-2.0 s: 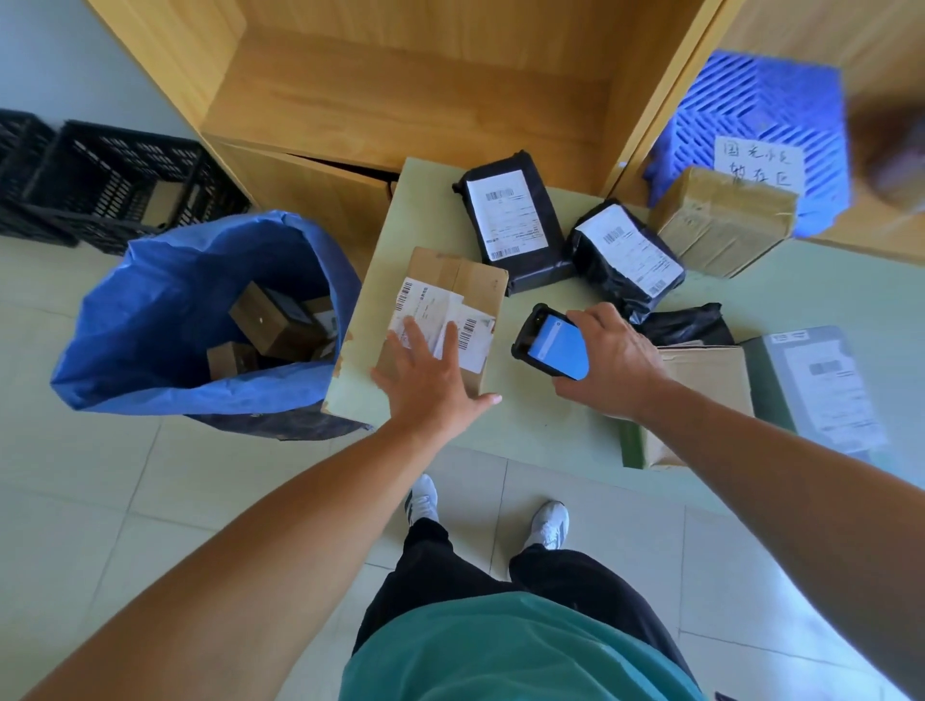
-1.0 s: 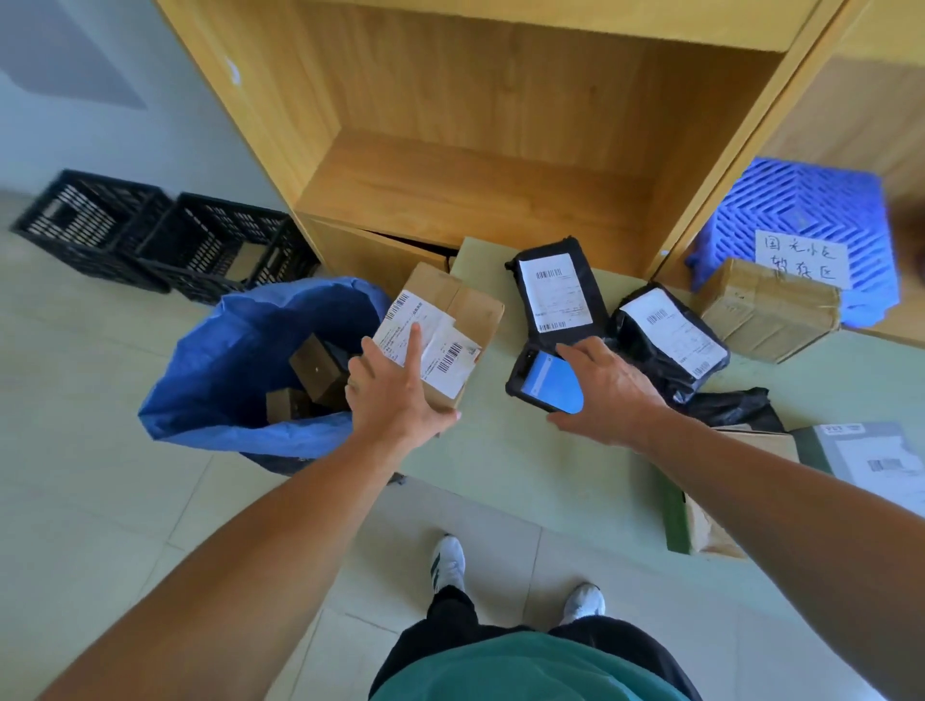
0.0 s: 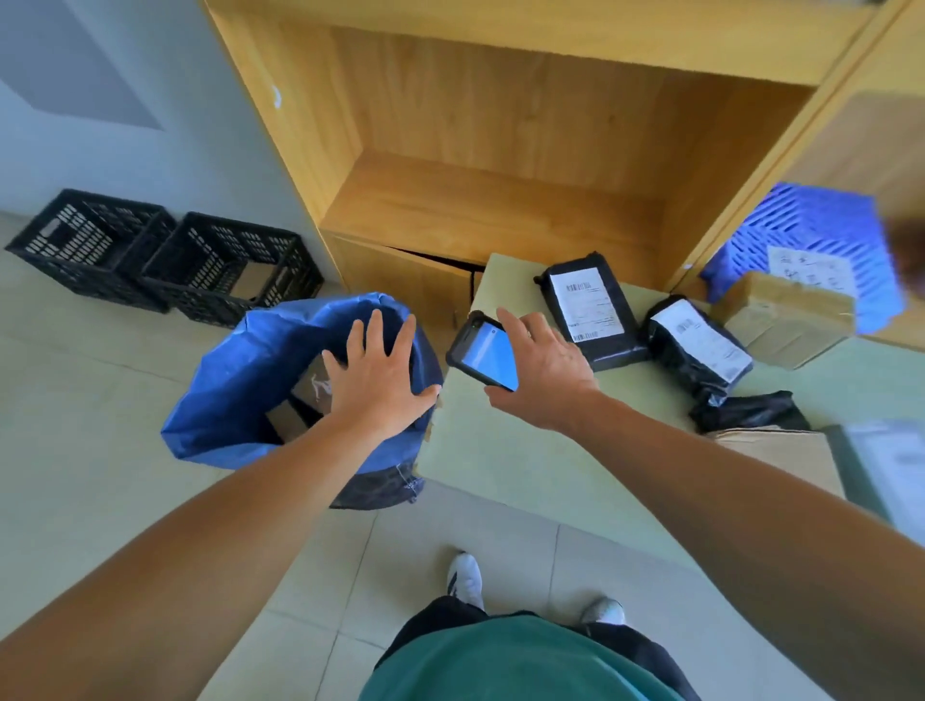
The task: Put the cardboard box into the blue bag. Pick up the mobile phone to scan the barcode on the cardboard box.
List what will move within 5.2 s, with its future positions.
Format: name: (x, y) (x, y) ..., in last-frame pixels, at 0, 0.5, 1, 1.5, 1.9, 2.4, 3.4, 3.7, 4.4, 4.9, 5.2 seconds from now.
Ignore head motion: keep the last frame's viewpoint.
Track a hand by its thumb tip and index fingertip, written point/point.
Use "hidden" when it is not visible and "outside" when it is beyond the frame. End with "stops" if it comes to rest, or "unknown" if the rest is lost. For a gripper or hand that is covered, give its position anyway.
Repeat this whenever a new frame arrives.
black mobile phone: (484, 351) (752, 438) (916, 508) outside (906, 477) (887, 488) (827, 473) (813, 477) (783, 432) (755, 428) (738, 421)
cardboard box with green sides: (788, 460) (788, 460) (850, 501) (842, 494) (766, 464) (725, 455) (680, 430) (664, 429) (665, 417) (642, 412) (635, 406)
left hand: (439, 383)/(407, 313) (670, 452)/(660, 378) (818, 547)/(803, 471) (810, 563)/(848, 484) (742, 510)/(762, 469) (750, 529)/(760, 511) (672, 484)/(705, 472) (683, 481)/(702, 465) (669, 461)/(676, 456) (653, 441)/(659, 437) (647, 431)/(654, 428)
right hand: (487, 387)/(503, 309) (745, 474)/(793, 404) (900, 543)/outside outside (897, 515)/outside (880, 523)/outside (822, 507)/(866, 441) (807, 513)/(851, 448) (778, 467)/(815, 401) (753, 468)/(784, 396) (732, 459)/(767, 388)

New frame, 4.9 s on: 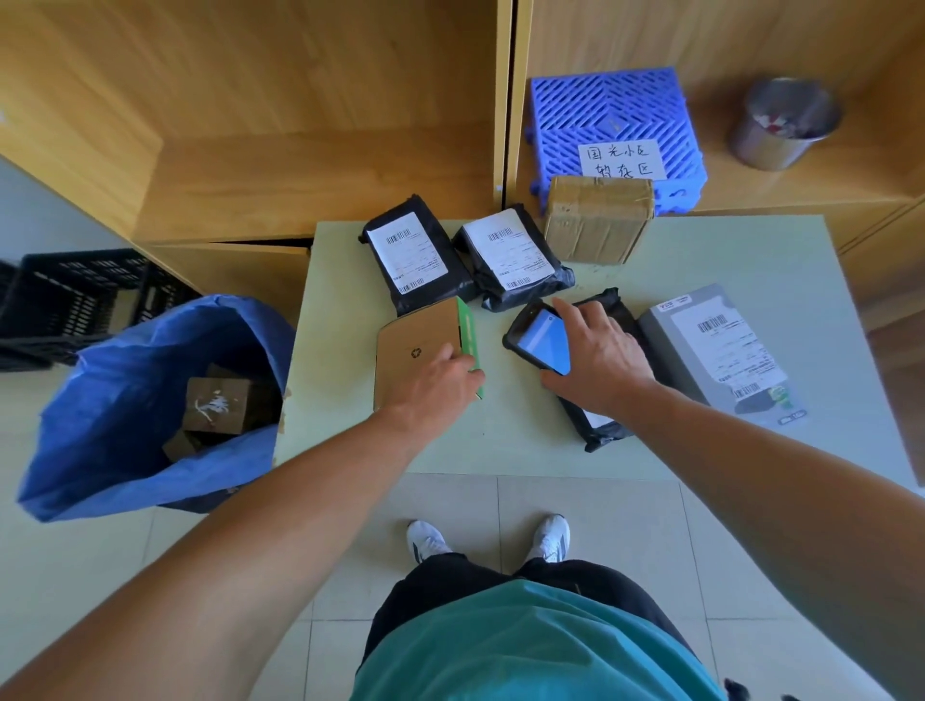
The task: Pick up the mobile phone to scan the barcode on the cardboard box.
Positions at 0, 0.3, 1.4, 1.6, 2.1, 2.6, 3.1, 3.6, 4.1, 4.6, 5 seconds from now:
black mobile phone: (539, 337) (521, 335) (490, 344) (496, 348) (515, 355) (498, 322) (462, 311) (380, 318) (374, 335) (392, 345) (372, 334)
cardboard box with green sides: (425, 353) (417, 348) (411, 366) (412, 368) (408, 363) (410, 339) (377, 353) (338, 362) (324, 369) (318, 364) (269, 379)
left hand: (458, 376)/(470, 369) (447, 368)/(462, 362) (447, 430)/(451, 392) (465, 427)/(463, 383) (438, 397)/(448, 393) (441, 378)/(455, 352) (385, 377)/(378, 341) (313, 409)/(311, 372) (270, 395)/(273, 369) (264, 376)/(248, 336) (224, 343)/(231, 329)
right hand: (542, 376)/(560, 299) (521, 373)/(542, 295) (491, 379)/(510, 311) (497, 382)/(518, 317) (515, 388)/(538, 322) (500, 357)/(522, 283) (465, 345)/(481, 266) (388, 352)/(394, 274) (386, 371)/(389, 305) (408, 383)/(405, 322) (396, 368)/(384, 313)

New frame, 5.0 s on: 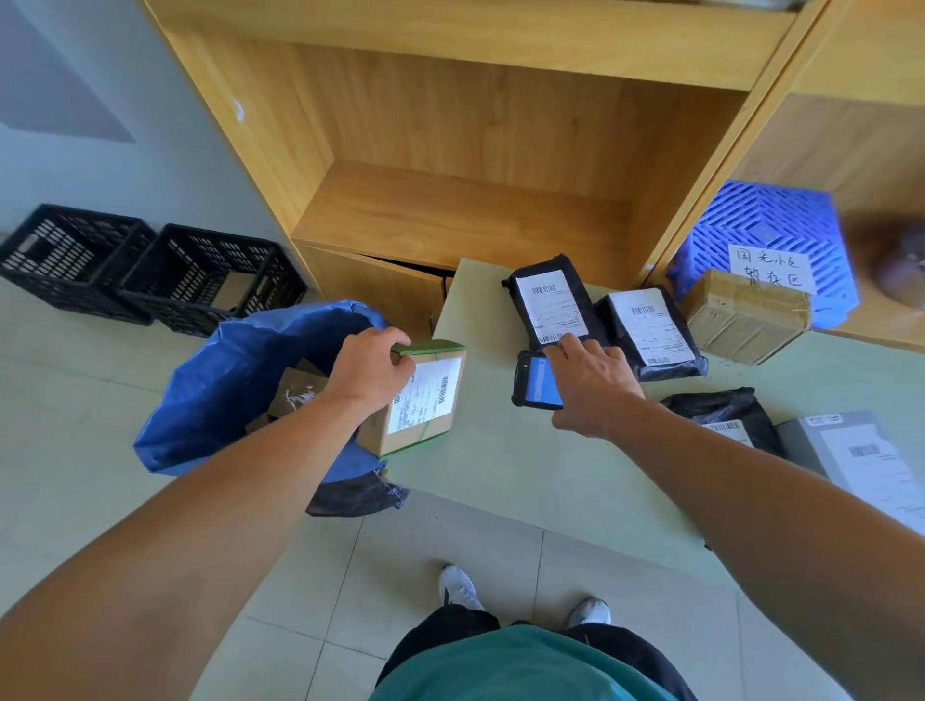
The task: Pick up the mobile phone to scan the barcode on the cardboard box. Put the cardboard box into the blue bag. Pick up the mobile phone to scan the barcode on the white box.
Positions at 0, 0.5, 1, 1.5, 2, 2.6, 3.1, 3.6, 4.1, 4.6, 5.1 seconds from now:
black mobile phone: (539, 380) (480, 342) (560, 356) (814, 459) outside outside outside outside (656, 372) (466, 346) (545, 363)
cardboard box with green sides: (416, 396) (344, 347) (283, 412) stops
grayish-white box: (856, 463) (856, 463) (856, 463) (856, 463) (860, 485) (835, 485) (833, 469) (810, 406) (577, 314) (314, 320) (356, 362)
left hand: (405, 356)/(409, 344) (319, 340)/(326, 300) (496, 362)/(496, 306) (710, 443)/(742, 408) (824, 468)/(900, 431) (801, 439)/outside (807, 450)/outside (782, 406)/(919, 341) (520, 343)/(568, 222) (255, 373)/(272, 264) (393, 335)/(430, 280)
right hand: (556, 419)/(553, 363) (490, 379)/(499, 318) (564, 394)/(585, 328) (804, 495)/(860, 433) outside outside outside (914, 533)/outside (638, 414)/(691, 343) (458, 383)/(494, 315) (531, 400)/(578, 334)

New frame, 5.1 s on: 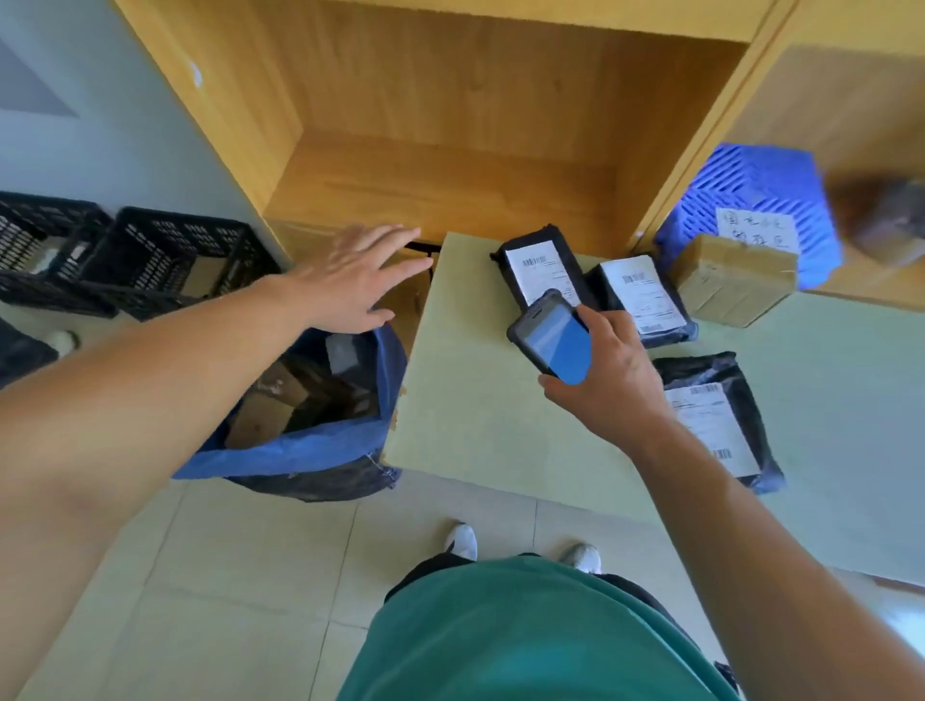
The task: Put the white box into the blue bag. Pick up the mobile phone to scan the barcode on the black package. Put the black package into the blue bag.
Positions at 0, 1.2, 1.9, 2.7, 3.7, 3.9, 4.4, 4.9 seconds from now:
black mobile phone: (552, 337) (802, 518) (805, 519) (628, 392) (464, 352) (511, 350) (647, 364) (624, 339)
crinkled black package: (715, 423) (711, 431) (726, 425) (554, 367) hidden hidden hidden hidden
left hand: (391, 314)/(427, 254) (697, 391)/(719, 346) (711, 364)/(702, 353) (529, 324)/(526, 319) (290, 297)/(290, 288) (362, 280)/(364, 269) (516, 266)/(519, 244) (521, 233)/(532, 217)
right hand: (540, 376)/(585, 305) (798, 552)/(833, 506) (799, 557)/(839, 515) (620, 430)/(654, 371) (463, 388)/(485, 323) (507, 385)/(534, 323) (642, 398)/(672, 356) (620, 369)/(652, 328)

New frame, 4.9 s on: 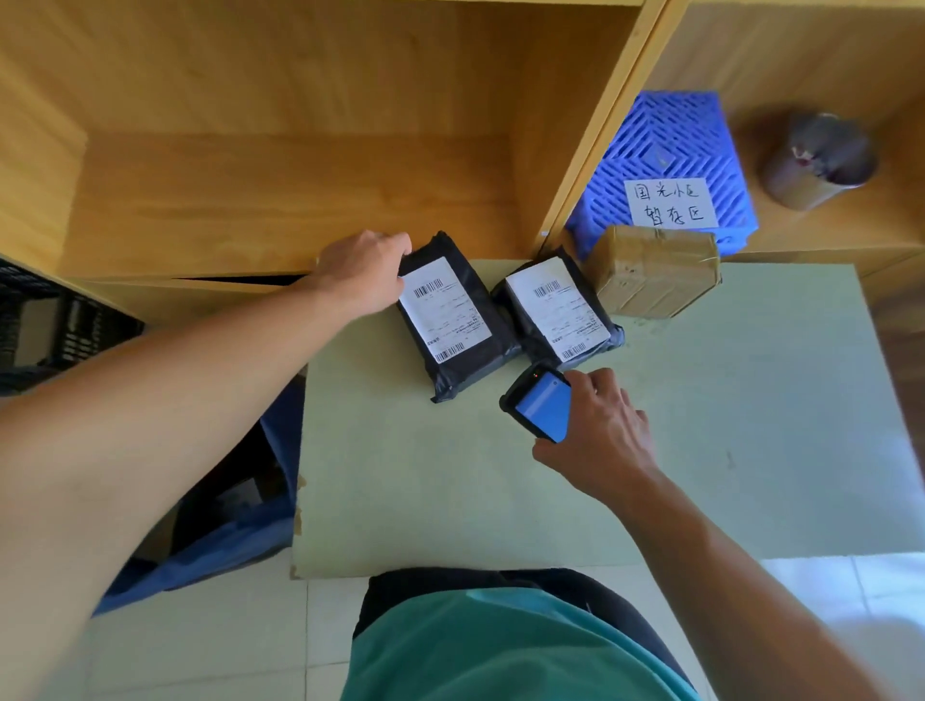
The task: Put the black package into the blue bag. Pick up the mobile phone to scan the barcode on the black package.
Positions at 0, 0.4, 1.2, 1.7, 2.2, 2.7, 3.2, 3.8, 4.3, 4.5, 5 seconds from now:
black mobile phone: (538, 402) (513, 381) (500, 377) (331, 394) (340, 415) (491, 399) (608, 418) (639, 417) (645, 400) (630, 401) (502, 418)
long black package: (451, 314) (449, 315) (433, 329) (171, 410) (160, 497) hidden hidden hidden hidden hidden hidden
small black package: (559, 311) (559, 311) (559, 311) (559, 311) (559, 311) (559, 311) (552, 322) (551, 337) (515, 315) (495, 317) (393, 316)
left hand: (394, 274)/(404, 248) (402, 269)/(388, 255) (369, 286)/(364, 291) (64, 348)/(83, 363) (64, 401)/(63, 374) (322, 296)/(323, 276) (516, 299)/(523, 288) (528, 298)/(533, 305) (530, 301)/(538, 302) (503, 305)/(511, 305) (350, 319)/(355, 319)
right hand: (539, 446)/(568, 380) (507, 420)/(544, 357) (492, 417)/(530, 347) (349, 443)/(356, 358) (357, 464)/(363, 381) (490, 443)/(520, 374) (601, 462)/(638, 398) (632, 455)/(671, 397) (645, 442)/(675, 382) (632, 446)/(660, 384) (506, 468)/(533, 390)

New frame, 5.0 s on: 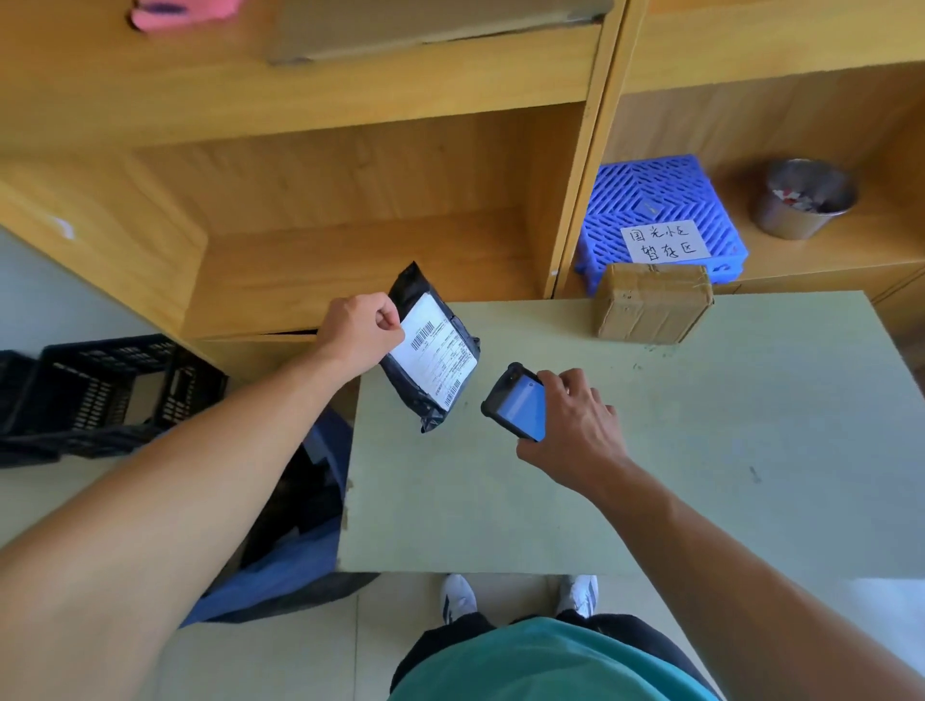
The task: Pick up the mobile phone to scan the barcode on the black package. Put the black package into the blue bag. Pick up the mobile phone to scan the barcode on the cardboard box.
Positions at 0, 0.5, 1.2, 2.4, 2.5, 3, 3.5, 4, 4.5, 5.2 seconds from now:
black mobile phone: (516, 403) (386, 408) (215, 458) (176, 446) (179, 445) (219, 429) (358, 364) (542, 309) (730, 336) (765, 340)
small black package: (429, 350) (336, 364) (222, 462) (298, 494) (298, 494) (298, 494) (298, 494) hidden hidden hidden
taped brown cardboard box: (652, 302) (652, 302) (652, 302) (652, 302) (652, 302) (652, 302) (652, 302) (652, 302) (631, 306) (636, 329)
left hand: (394, 331)/(397, 330) (256, 361)/(259, 361) (84, 491)/(83, 490) (79, 449)/(89, 447) (79, 447)/(90, 446) (112, 428)/(125, 427) (272, 338)/(274, 338) (462, 280)/(457, 278) (634, 298)/(632, 285) (666, 306)/(669, 295)
right hand: (522, 443)/(540, 379) (390, 452)/(409, 378) (226, 491)/(231, 415) (194, 483)/(183, 404) (196, 480)/(189, 402) (231, 466)/(229, 387) (370, 403)/(379, 333) (538, 351)/(569, 284) (719, 370)/(761, 321) (755, 370)/(793, 329)

